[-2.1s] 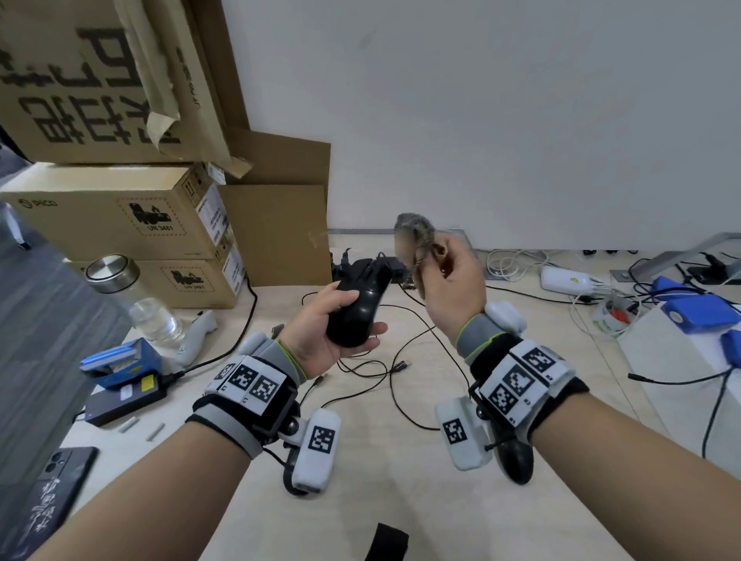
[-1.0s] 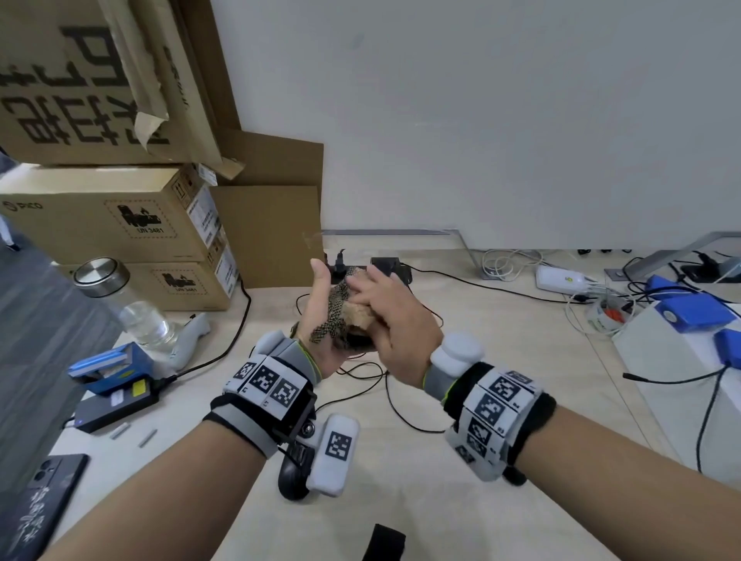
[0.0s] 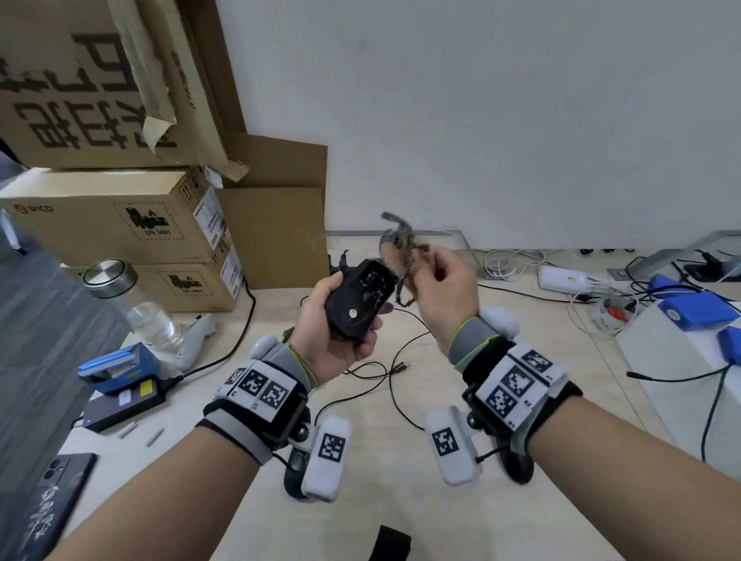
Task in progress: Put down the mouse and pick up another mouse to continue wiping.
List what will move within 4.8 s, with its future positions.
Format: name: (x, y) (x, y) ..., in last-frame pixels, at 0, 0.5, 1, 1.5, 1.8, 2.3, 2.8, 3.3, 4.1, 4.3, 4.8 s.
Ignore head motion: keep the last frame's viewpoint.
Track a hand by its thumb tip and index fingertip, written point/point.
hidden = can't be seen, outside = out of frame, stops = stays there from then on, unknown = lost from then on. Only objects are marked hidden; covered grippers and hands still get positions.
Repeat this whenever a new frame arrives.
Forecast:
black wired mouse: (360, 300) (352, 310) (352, 323) (362, 302) (352, 308) (343, 309) (346, 321) (351, 313) (359, 301) (368, 296) (366, 288)
brown wiping cloth: (402, 252) (368, 286) (352, 288) (394, 267) (385, 271) (374, 279) (360, 278) (355, 288) (387, 279) (396, 276) (394, 276)
left hand: (344, 275)/(387, 304) (347, 281)/(376, 303) (355, 285)/(380, 305) (350, 277)/(385, 302) (350, 284)/(384, 307) (336, 280)/(368, 302) (344, 276)/(375, 305) (337, 272)/(384, 303) (352, 275)/(376, 307) (357, 276)/(381, 303) (358, 266)/(380, 299)
right hand: (412, 252)/(407, 265) (379, 301)/(384, 297) (359, 301)/(369, 298) (403, 276)/(408, 274) (395, 279)/(399, 279) (379, 295)/(380, 286) (352, 296)/(375, 294) (351, 305)/(371, 297) (376, 288)/(390, 282) (385, 292)/(386, 280) (377, 285)/(381, 274)

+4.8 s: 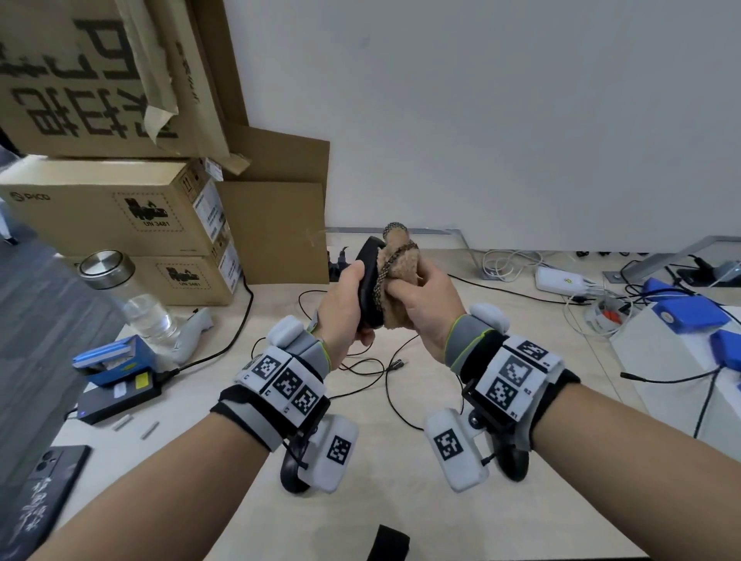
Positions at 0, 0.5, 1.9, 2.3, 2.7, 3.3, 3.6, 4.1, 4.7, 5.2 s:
black wired mouse: (369, 283) (366, 299) (354, 289) (358, 296) (353, 285) (362, 308) (343, 298) (376, 289) (371, 288) (366, 287)
brown wiping cloth: (397, 272) (393, 274) (377, 273) (382, 250) (408, 254) (364, 273) (349, 266) (423, 240) (350, 268) (409, 246)
left hand: (362, 261)/(383, 295) (360, 270)/(375, 301) (344, 251)/(386, 273) (342, 258)/(367, 286) (350, 264)/(361, 275) (315, 239)/(395, 260) (308, 232)/(392, 251) (385, 309)/(381, 283) (371, 300)/(368, 299) (366, 281)/(359, 258)
right hand: (380, 281)/(383, 270) (388, 289)/(382, 271) (378, 278)/(383, 277) (383, 259)/(377, 258) (416, 249)/(408, 263) (372, 277)/(356, 266) (354, 291)/(342, 274) (430, 238)/(426, 266) (357, 279)/(339, 275) (416, 243)/(404, 255)

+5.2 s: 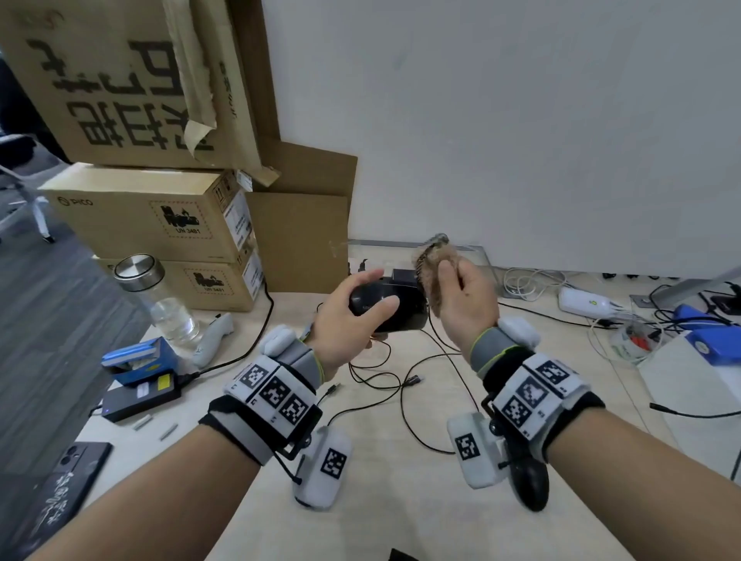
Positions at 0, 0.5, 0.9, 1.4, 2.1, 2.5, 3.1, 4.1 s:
brown wiping cloth: (434, 264) (382, 281) (457, 256) (421, 262) (427, 263) (423, 270) (448, 265) (429, 270)
left hand: (390, 297)/(384, 274) (351, 249)/(410, 270) (398, 324)/(389, 285) (402, 323)/(397, 288) (370, 285)/(401, 306) (376, 288)/(409, 311) (378, 275)/(410, 301) (410, 313)/(403, 286)
right hand: (442, 261)/(429, 272) (397, 284)/(383, 273) (466, 254)/(452, 268) (428, 269)/(416, 267) (428, 261)/(422, 271) (414, 275)/(423, 283) (450, 252)/(447, 272) (423, 287)/(425, 277)

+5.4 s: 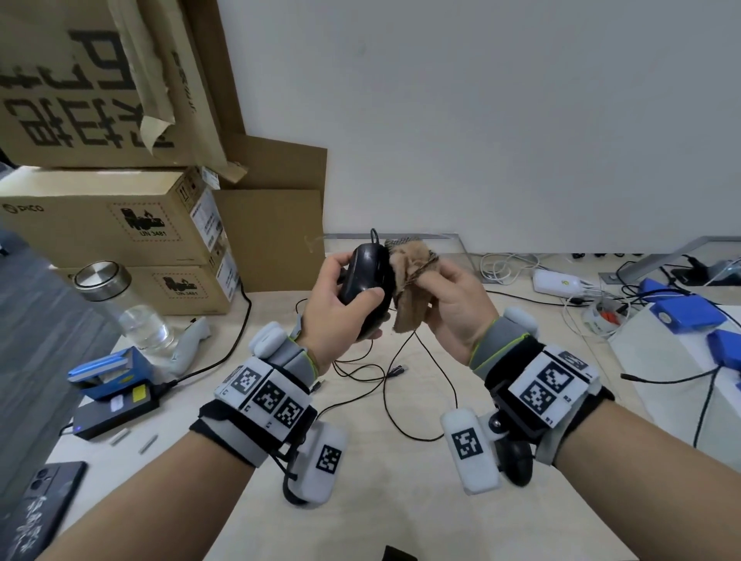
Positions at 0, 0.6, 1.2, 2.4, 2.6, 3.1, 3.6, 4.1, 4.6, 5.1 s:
black wired mouse: (367, 288) (354, 291) (357, 289) (372, 311) (373, 309) (370, 305) (387, 296) (375, 295) (368, 295) (382, 295)
brown wiping cloth: (411, 278) (413, 280) (386, 317) (405, 300) (412, 299) (403, 291) (421, 267) (403, 280) (395, 285) (404, 275)
left hand: (378, 289)/(366, 260) (370, 286)/(365, 263) (363, 275)/(371, 264) (391, 303)/(393, 282) (392, 303)/(398, 281) (391, 293)/(395, 274) (402, 293)/(401, 277) (363, 248)/(413, 275) (395, 269)/(394, 266) (376, 255)/(392, 277)
right hand: (406, 275)/(402, 271) (436, 258)/(418, 261) (394, 300)/(404, 285) (398, 287)/(398, 281) (397, 282)/(397, 277) (393, 279)/(390, 275) (406, 252)/(397, 266) (395, 257)/(388, 254) (389, 272)/(381, 246) (394, 259)/(388, 262)

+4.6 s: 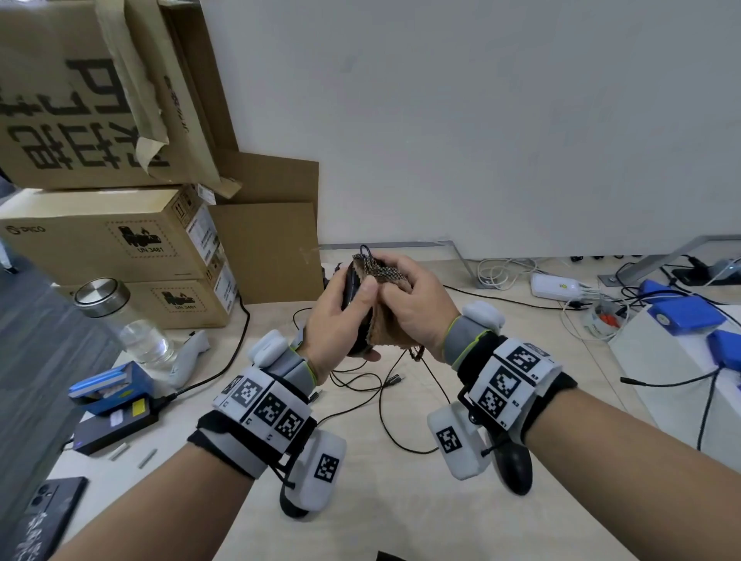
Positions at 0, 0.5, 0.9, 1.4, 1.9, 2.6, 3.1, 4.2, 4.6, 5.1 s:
black wired mouse: (354, 305) (367, 305) (373, 301) (359, 307) (366, 306) (359, 303) (360, 306) (367, 302) (356, 298) (355, 301)
brown wiping cloth: (381, 295) (390, 284) (400, 280) (395, 297) (399, 288) (399, 290) (394, 285) (400, 269) (401, 286) (395, 288)
left hand: (379, 280)/(380, 276) (359, 266)/(379, 286) (370, 279)/(388, 269) (343, 265)/(376, 285) (360, 273)/(376, 289) (351, 270)/(373, 276) (354, 269)/(376, 279) (359, 270)/(377, 280) (351, 264)/(374, 273) (355, 247)/(371, 286)
right hand: (375, 282)/(367, 256) (380, 270)/(372, 273) (393, 260)/(387, 274) (382, 280)/(378, 289) (388, 259)/(377, 274) (379, 278)/(381, 275) (383, 263)/(378, 271) (391, 250)/(384, 267) (388, 272)/(385, 271) (380, 274)/(385, 272)

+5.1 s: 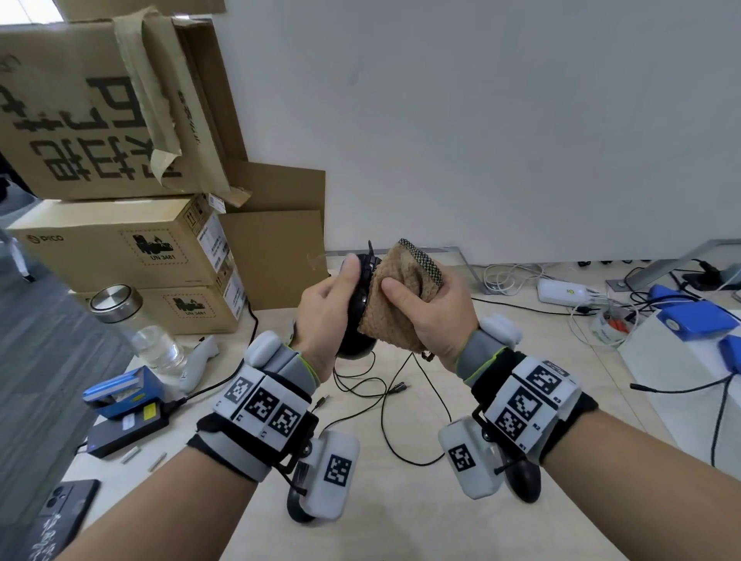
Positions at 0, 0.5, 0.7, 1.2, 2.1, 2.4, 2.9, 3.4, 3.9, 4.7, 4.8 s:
black wired mouse: (360, 307) (370, 319) (369, 312) (367, 326) (352, 318) (363, 319) (352, 315) (358, 320) (364, 322) (366, 317) (358, 315)
brown wiping cloth: (399, 294) (389, 266) (397, 276) (386, 279) (377, 288) (381, 266) (381, 291) (381, 298) (386, 295) (406, 294) (418, 280)
left hand: (360, 254)/(376, 292) (342, 247)/(380, 304) (341, 259)/(383, 301) (347, 251)/(384, 288) (336, 245)/(375, 281) (331, 257)/(376, 299) (324, 249)/(368, 282) (338, 262)/(354, 315) (340, 276)/(360, 326) (354, 291)/(373, 301) (340, 300)/(373, 304)
right hand: (384, 280)/(389, 278) (383, 242)/(390, 253) (395, 238)/(385, 260) (368, 258)/(379, 264) (361, 273)/(371, 270) (370, 249)/(384, 259) (375, 269)/(380, 269) (376, 278)/(373, 292) (381, 273)/(378, 290) (415, 259)/(401, 275) (430, 246)/(419, 256)

